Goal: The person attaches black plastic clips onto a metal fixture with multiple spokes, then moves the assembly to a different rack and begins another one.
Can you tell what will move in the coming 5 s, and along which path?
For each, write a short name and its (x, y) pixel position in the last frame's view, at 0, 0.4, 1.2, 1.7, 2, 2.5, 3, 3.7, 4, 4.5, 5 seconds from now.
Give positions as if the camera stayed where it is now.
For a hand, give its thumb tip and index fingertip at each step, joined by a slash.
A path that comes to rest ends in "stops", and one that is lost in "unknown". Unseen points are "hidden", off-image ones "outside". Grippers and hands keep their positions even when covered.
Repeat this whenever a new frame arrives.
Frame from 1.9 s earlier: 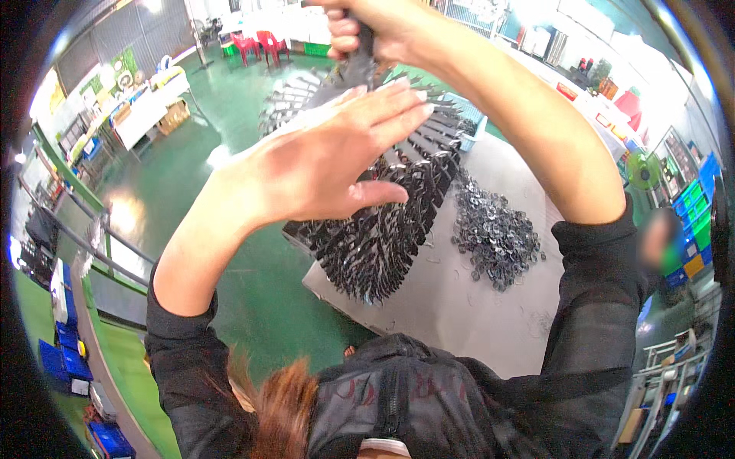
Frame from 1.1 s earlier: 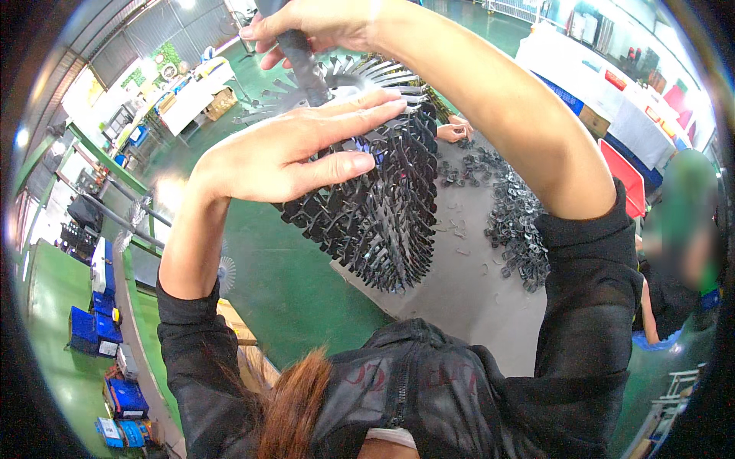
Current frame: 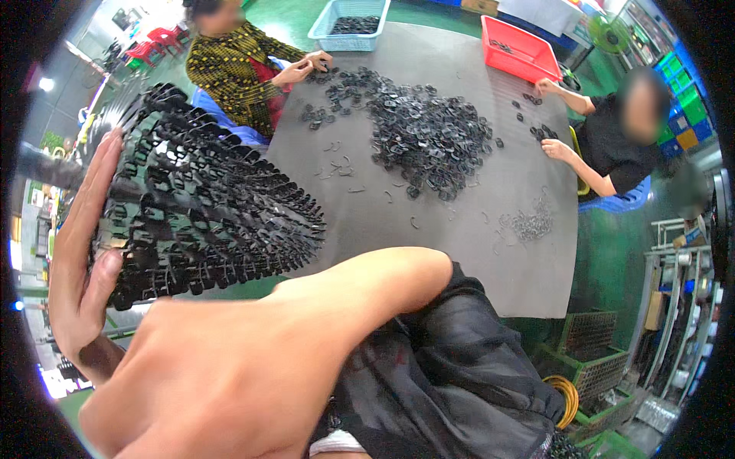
spoked metal rack: (189, 201) (196, 188) (151, 189) (128, 216) (135, 207) (137, 217) (138, 225) (139, 213) (136, 205) stops
bunch of black clip strings: hidden hidden hidden (218, 182) (219, 185) (209, 186) (214, 197) (299, 154) (300, 144) (214, 160) (217, 175)
left hand: (111, 258)/(110, 151) (110, 232)/(113, 139) (124, 266)/(138, 170) (155, 293)/(139, 140) (161, 196)/(157, 115) (165, 201)/(163, 122) (164, 210)/(164, 131) (141, 210)/(146, 131) (142, 209)/(146, 127) (150, 225)/(141, 117) (153, 201)/(151, 114)
right hand: outside (245, 356)/(235, 364) (192, 142)/(186, 124) (185, 145)/(186, 133) (181, 138)/(182, 126) (194, 149)/(199, 156) (206, 155)/(216, 165) (311, 58)/(294, 74) (327, 44)/(307, 55) (187, 131)/(184, 117) (180, 137)/(184, 139)

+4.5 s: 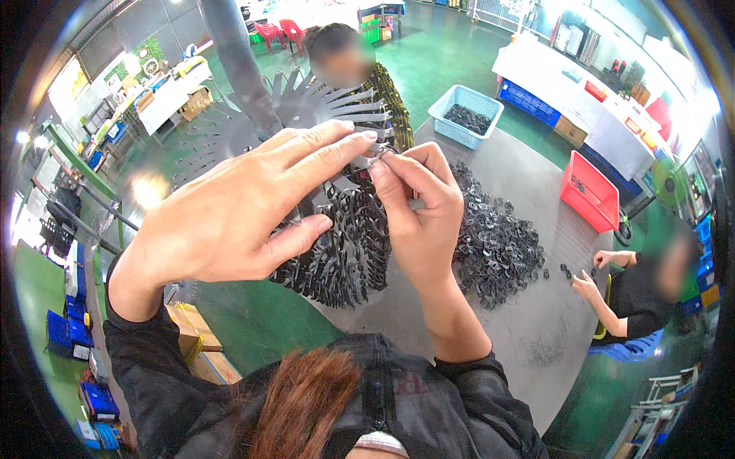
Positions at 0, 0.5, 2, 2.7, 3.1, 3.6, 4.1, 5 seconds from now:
spoked metal rack: (308, 195) (303, 196) (349, 211) (296, 193) (291, 199) (286, 194) stops
bunch of black clip strings: (385, 207) (388, 222) (460, 234) hidden hidden hidden hidden hidden
bunch of black clip strings: hidden hidden hidden (368, 233) (359, 244) (393, 246) (385, 241) (382, 234)
left hand: (308, 224)/(363, 138) (324, 207)/(369, 141) (306, 164)/(356, 124) (290, 204)/(360, 159) (292, 224)/(366, 172) (278, 202)/(349, 155) (307, 203)/(366, 147) (292, 198)/(357, 144)
right hand: (374, 169)/(375, 156) (372, 173)/(369, 174) (434, 161)/(427, 154) (353, 192)/(355, 187) (369, 210)/(364, 208) (399, 204)/(396, 203) (365, 176)/(373, 170) (371, 166)/(379, 158)

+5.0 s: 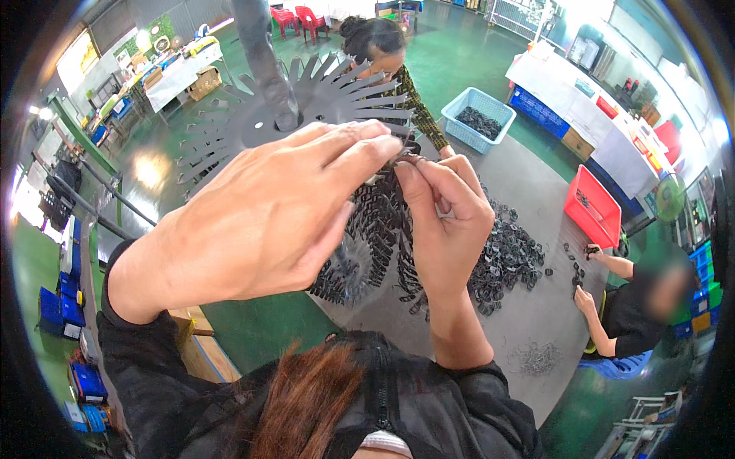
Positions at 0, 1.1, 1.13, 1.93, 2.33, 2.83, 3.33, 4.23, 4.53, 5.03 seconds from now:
spoked metal rack: (316, 189) (319, 188) (319, 189) (357, 187) (348, 176) (317, 177) (306, 178) (367, 197) (351, 183) (331, 190)
bunch of black clip strings: (405, 241) (415, 226) (422, 230) (570, 225) (536, 249) hidden hidden hidden hidden hidden
bunch of black clip strings: hidden hidden hidden hidden hidden (389, 220) (419, 253) (427, 237) (440, 256) (411, 232)
left hand: (317, 197)/(396, 146) (308, 166)/(387, 125) (304, 160)/(383, 120) (284, 148)/(347, 118) (285, 165)/(364, 132) (321, 177)/(386, 131) (298, 168)/(370, 129) (322, 181)/(401, 147) (313, 167)/(398, 137) (335, 184)/(414, 141)
right hand: (401, 169)/(410, 162) (435, 185)/(430, 191) (446, 188)/(440, 198) (609, 179)/(606, 179) (580, 185)/(584, 178) (365, 170)/(373, 160) (441, 209)/(429, 220) (404, 205)/(398, 204) (454, 210)/(448, 213) (401, 167)/(409, 166)

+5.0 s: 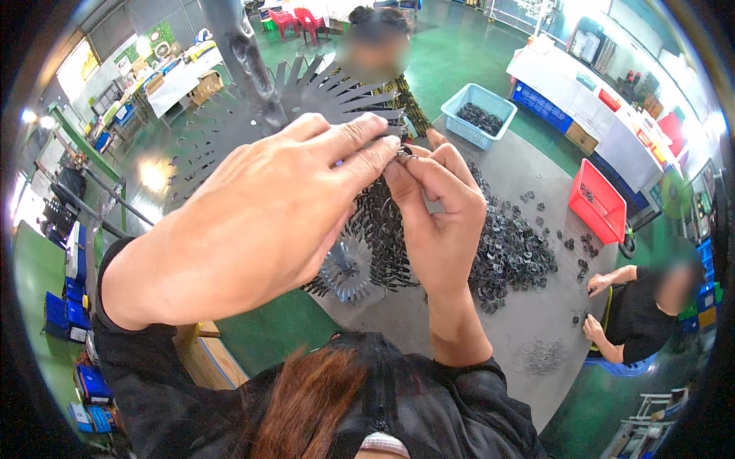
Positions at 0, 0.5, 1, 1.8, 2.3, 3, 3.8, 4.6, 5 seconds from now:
spoked metal rack: (308, 195) (314, 199) (311, 203) (280, 205) (287, 203) (286, 212) (282, 201) (328, 201) (321, 201)
bunch of black clip strings: (396, 235) (440, 243) (565, 245) hidden hidden hidden hidden hidden hidden
bunch of black clip strings: hidden hidden hidden hidden (371, 229) (397, 261) (418, 249) (394, 228) (464, 206)
left hand: (313, 190)/(391, 142) (277, 154)/(352, 116) (222, 147)/(274, 112) (232, 201)/(316, 151) (289, 206)/(362, 147) (277, 208)/(358, 166) (266, 188)/(331, 143) (272, 175)/(353, 130) (245, 177)/(314, 134)
right hand: (383, 169)/(393, 168) (466, 200)/(465, 204) (607, 202)/(610, 208) (445, 184)/(446, 165) (364, 179)/(364, 175) (395, 188)/(392, 178) (430, 193)/(420, 207) (377, 181)/(383, 182) (487, 139)/(486, 142)

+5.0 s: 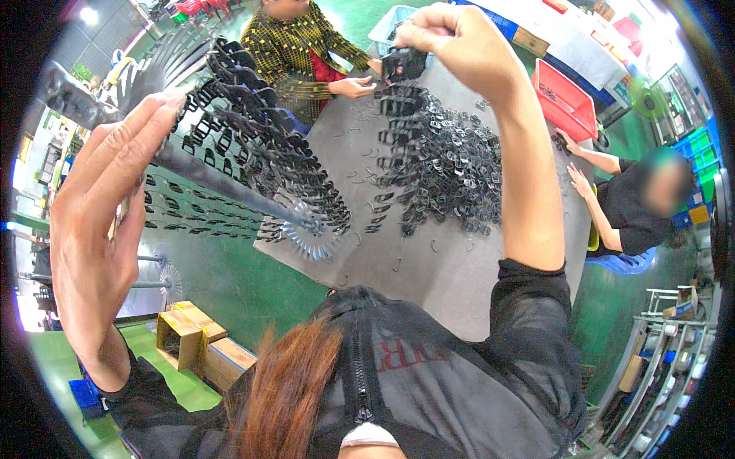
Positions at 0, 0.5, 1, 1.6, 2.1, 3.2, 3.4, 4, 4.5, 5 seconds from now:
spoked metal rack: (207, 172) (173, 183) (163, 193) (161, 191) (170, 189) (164, 192) (188, 164) (224, 159) (182, 161) (153, 174)
bunch of black clip strings: (400, 120) (479, 136) hidden hidden hidden hidden hidden hidden hidden hidden
bunch of black clip strings: hidden hidden (268, 183) (348, 227) (310, 219) (276, 180) (308, 170) (526, 125) (525, 132) hidden
left hand: (125, 184)/(168, 103) (143, 216)/(171, 104) (168, 200)/(213, 96) (167, 205)/(217, 110) (183, 190)/(237, 85) (155, 181)/(202, 85) (155, 160)/(215, 74) (123, 161)/(161, 90) (108, 210)/(144, 126) (145, 158)/(174, 72)
right hand: (405, 38)/(407, 43) (459, 54)/(467, 47) (241, 135)/(242, 119) (352, 169)/(350, 169) (256, 124)/(260, 115) (251, 133)/(261, 122) (299, 113)/(311, 121) (565, 67)/(571, 71) (553, 96)/(562, 97) (270, 100)/(258, 77)

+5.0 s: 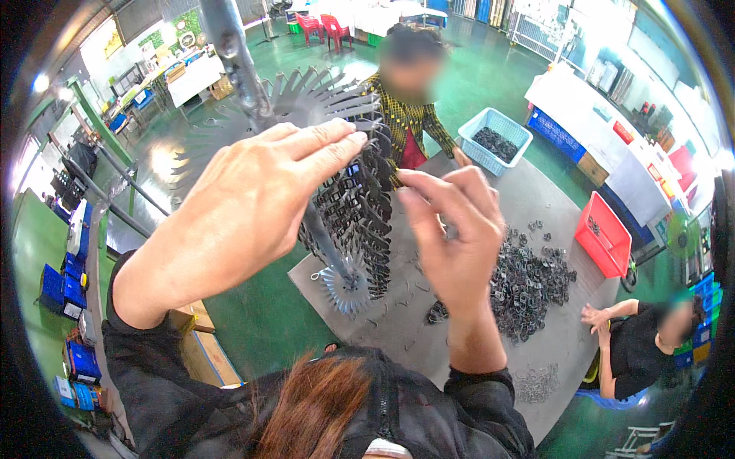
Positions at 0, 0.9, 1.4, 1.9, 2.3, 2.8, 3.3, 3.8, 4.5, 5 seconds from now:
spoked metal rack: (304, 201) (300, 218) (295, 223) (298, 213) (309, 213) (305, 215) (341, 215) (338, 212) (302, 226) (299, 228)
bunch of black clip strings: hidden (372, 262) (387, 277) (415, 265) (411, 256) (411, 241) (538, 252) (567, 264) hidden hidden
bunch of black clip strings: hidden hidden hidden hidden hidden hidden hidden hidden (378, 232) (397, 276)
left hand: (299, 182)/(360, 134) (302, 222)/(385, 182) (280, 220)/(356, 180) (293, 194)/(363, 141) (286, 191)/(364, 140) (273, 200)/(356, 139) (259, 177)/(314, 117) (247, 198)/(311, 116) (300, 203)/(372, 139) (276, 228)/(364, 177)
right hand: (410, 193)/(411, 172) (398, 235)/(390, 227) (377, 201)/(379, 184) (445, 228)/(435, 228) (398, 172)/(400, 158) (425, 186)/(419, 182) (594, 208)/(589, 210) (609, 218)/(616, 220) (365, 176)/(372, 163) (422, 250)/(415, 247)

